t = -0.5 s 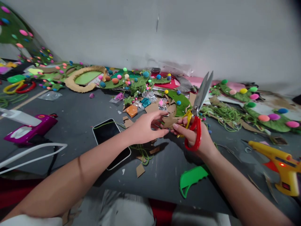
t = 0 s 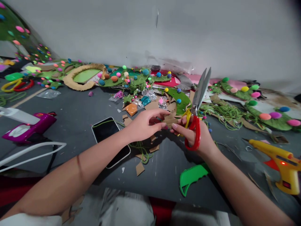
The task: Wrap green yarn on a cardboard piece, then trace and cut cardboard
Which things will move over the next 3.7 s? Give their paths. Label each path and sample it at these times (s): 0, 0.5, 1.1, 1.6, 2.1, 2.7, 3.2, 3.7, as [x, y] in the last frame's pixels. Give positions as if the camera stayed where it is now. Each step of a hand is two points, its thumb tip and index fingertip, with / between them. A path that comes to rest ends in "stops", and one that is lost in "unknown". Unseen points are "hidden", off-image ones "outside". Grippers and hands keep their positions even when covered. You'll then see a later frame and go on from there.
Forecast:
scissors with red and yellow handles: [194, 110] [185, 120] [181, 124] [179, 124] [179, 125] [184, 124] stops
small brown cardboard star: [170, 120] [159, 107] [156, 110] [158, 110] [159, 111] [157, 109] stops
left hand: [166, 125]/[170, 116] [161, 110]/[158, 105] [160, 109]/[158, 106] stops
right hand: [171, 124]/[183, 125] [173, 127]/[189, 131] [170, 132]/[186, 136] [170, 132]/[184, 138] [171, 132]/[184, 139] [175, 135]/[189, 138] stops

